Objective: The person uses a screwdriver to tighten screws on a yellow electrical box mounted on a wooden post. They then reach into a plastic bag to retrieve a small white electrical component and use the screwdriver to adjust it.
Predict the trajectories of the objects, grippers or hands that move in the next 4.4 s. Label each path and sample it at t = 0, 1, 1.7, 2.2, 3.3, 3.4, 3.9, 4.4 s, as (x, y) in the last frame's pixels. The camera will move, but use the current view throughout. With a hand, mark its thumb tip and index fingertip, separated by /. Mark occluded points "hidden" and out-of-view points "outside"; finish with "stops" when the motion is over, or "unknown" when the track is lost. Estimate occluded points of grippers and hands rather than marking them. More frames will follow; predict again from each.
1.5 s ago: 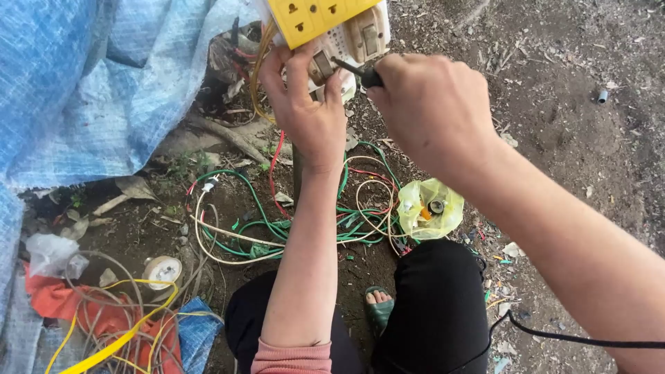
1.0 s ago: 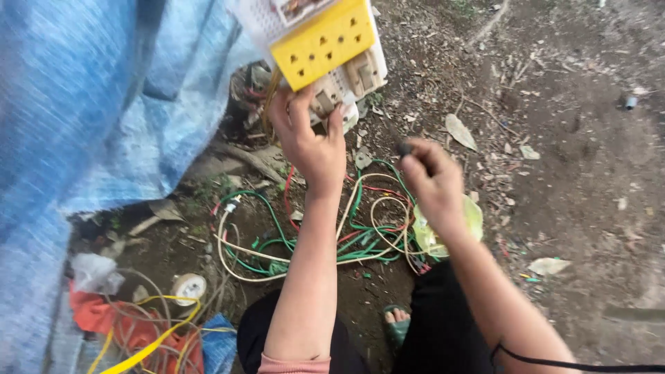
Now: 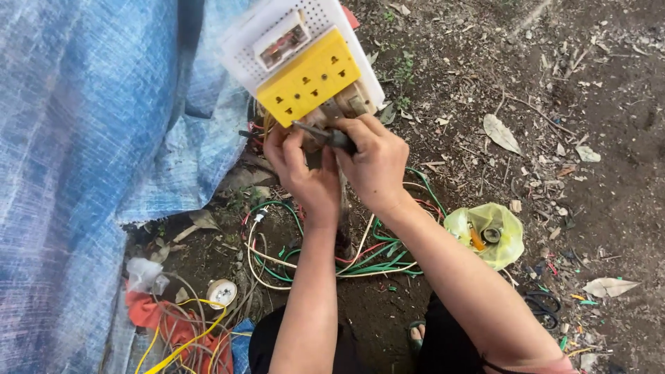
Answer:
black-handled screwdriver: (332, 137) (424, 223) (420, 225) (424, 228) (408, 161) (392, 150) (355, 138) (351, 130)
white electrical board with yellow socket box: (306, 73) (308, 96) (313, 110) (323, 127) (318, 118) (320, 117) (315, 109) (317, 106)
left hand: (328, 136)/(304, 121) (335, 136)/(312, 117) (341, 129)/(318, 112) (343, 127)/(318, 111) (357, 122)/(321, 106) (345, 124)/(321, 108) (342, 125)/(317, 108) (339, 130)/(318, 111)
right hand: (335, 139)/(332, 125) (404, 225)/(404, 226) (402, 228)/(403, 227) (405, 227)/(408, 233) (370, 158)/(375, 158) (358, 147)/(365, 146) (337, 137)/(343, 132) (336, 133)/(340, 126)

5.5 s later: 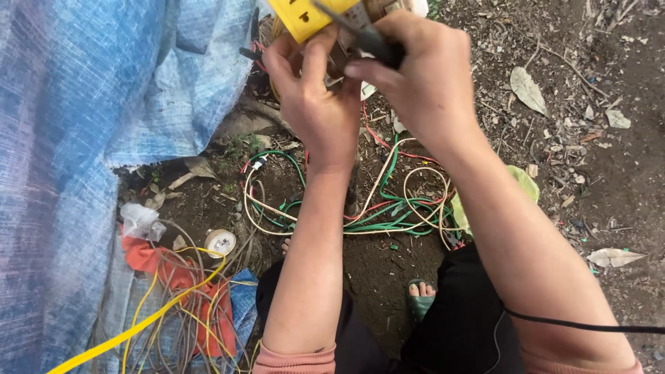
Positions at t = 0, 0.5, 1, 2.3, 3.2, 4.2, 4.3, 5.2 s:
black-handled screwdriver: (372, 42) (393, 93) (395, 89) (388, 82) (367, 85) (371, 75) (369, 73) (373, 70)
white electrical board with yellow socket box: (330, 16) (341, 22) (344, 26) (346, 32) (344, 25) (347, 12) stops
left hand: (355, 57)/(337, 28) (355, 61)/(335, 26) (358, 56)/(336, 24) (361, 64)/(335, 27) (356, 62)/(335, 30) (364, 60)/(341, 27) (365, 57)/(342, 28) (368, 54)/(340, 27)
right hand: (360, 74)/(373, 44) (407, 107)/(403, 71) (414, 105)/(409, 69) (408, 86)/(402, 64) (401, 97)/(389, 64) (397, 83)/(391, 48) (406, 92)/(400, 86) (411, 75)/(416, 87)

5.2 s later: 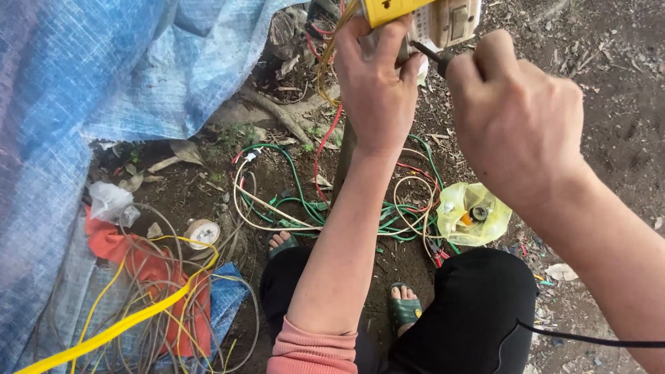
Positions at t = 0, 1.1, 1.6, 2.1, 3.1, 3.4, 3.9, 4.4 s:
black-handled screwdriver: (441, 64) (439, 57) (437, 57) (436, 58) (434, 63) (430, 57) stops
white electrical board with yellow socket box: (414, 15) (405, 11) (407, 14) (407, 11) (406, 3) (406, 1) (407, 6) (398, 5)
left hand: (417, 56)/(409, 22) (413, 55)/(405, 18) (412, 55)/(405, 20) (409, 56)/(402, 20) (406, 58)/(404, 19) (405, 58)/(403, 17) (409, 57)/(403, 22) (401, 55)/(398, 27)
right hand: (476, 73)/(482, 84) (467, 58)/(470, 34) (485, 65)/(489, 56) (448, 65)/(478, 48) (458, 74)/(472, 76) (453, 80)/(454, 66) (458, 68)/(475, 49) (459, 54)/(468, 41)

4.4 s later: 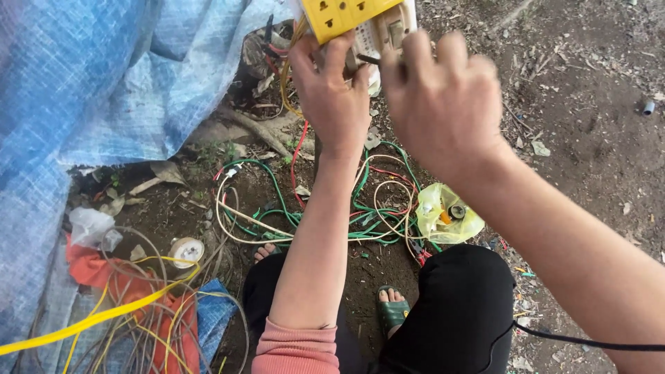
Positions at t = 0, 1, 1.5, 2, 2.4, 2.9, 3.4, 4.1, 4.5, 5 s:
black-handled screwdriver: (376, 61) (385, 68) (368, 62) (374, 68) (369, 63) (377, 66) (367, 62) (456, 148) (419, 190) (414, 182)
white electrical board with yellow socket box: (353, 19) (349, 22) (350, 24) (346, 24) (346, 19) (347, 19) (346, 21) (346, 8) (350, 4) (352, 5)
left hand: (362, 63)/(354, 38) (365, 68)/(350, 38) (359, 67)/(350, 30) (360, 66)/(348, 41) (358, 68)/(349, 38) (358, 70)/(346, 38) (355, 69)/(346, 36) (363, 81)/(351, 39) (361, 85)/(362, 41) (369, 80)/(357, 38)
right hand: (405, 58)/(412, 46) (408, 88)/(407, 60) (389, 82)/(397, 68) (408, 77)/(412, 57) (400, 78)/(394, 56) (387, 74)/(403, 47) (399, 86)/(391, 63) (470, 150)/(461, 148) (429, 191)/(424, 185) (420, 200)/(423, 185)

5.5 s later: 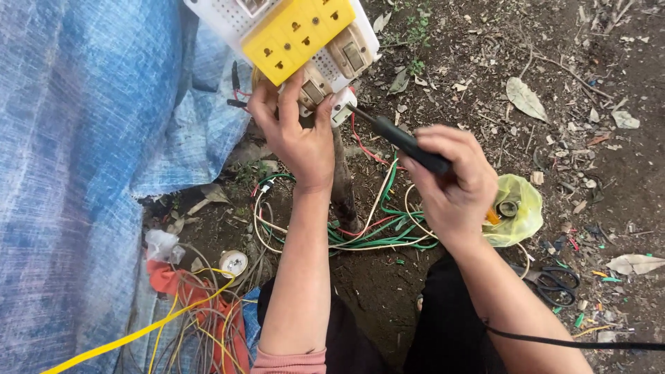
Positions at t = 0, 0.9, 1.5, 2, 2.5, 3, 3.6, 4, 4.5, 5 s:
black-handled screwdriver: (405, 142) (367, 124) (370, 111) (351, 103) (348, 114) (342, 111) (438, 145) (437, 212) (454, 209) (547, 263)
white electrical board with yellow socket box: (297, 34) (300, 40) (304, 40) (302, 37) (304, 38) (303, 36) (298, 34) (298, 26) (386, 81) (386, 81)
left hand: (334, 91)/(303, 69) (338, 89)/(306, 68) (335, 92)/(308, 72) (337, 93)/(307, 70) (331, 95)/(308, 71) (329, 97)/(307, 72) (335, 98)/(305, 70) (325, 103)/(292, 79) (349, 130)/(325, 106) (329, 201)/(331, 190)
right hand: (404, 159)/(422, 140) (366, 138)/(384, 122) (371, 121)/(387, 88) (374, 129)/(370, 104) (351, 127)/(374, 111) (351, 129)/(359, 105) (434, 155)/(445, 135) (435, 211)/(439, 204) (451, 213)/(454, 206) (529, 253)/(529, 258)

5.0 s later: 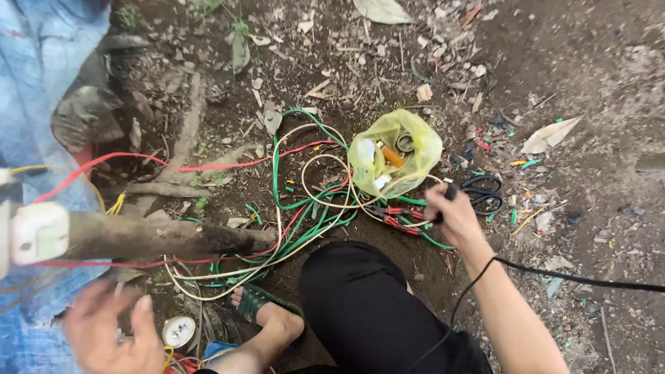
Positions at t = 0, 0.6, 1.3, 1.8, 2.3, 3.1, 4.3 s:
black-handled screwdriver: (447, 195) (377, 141) (398, 173) (302, 192) (101, 255) (255, 234) (260, 240)
white electrical board with yellow socket box: (8, 229) (8, 229) (8, 229) (8, 229) outside outside outside
left hand: (147, 303)/(136, 294) (226, 303)/(221, 292) (204, 317)/(206, 294) outside (25, 198)/outside outside outside
right hand: (427, 194)/(430, 197) (372, 148)/(384, 156) (392, 185)/(390, 177) (270, 218)/(275, 197) (69, 275)/(61, 269) (234, 248)/(238, 238) (246, 255)/(249, 250)

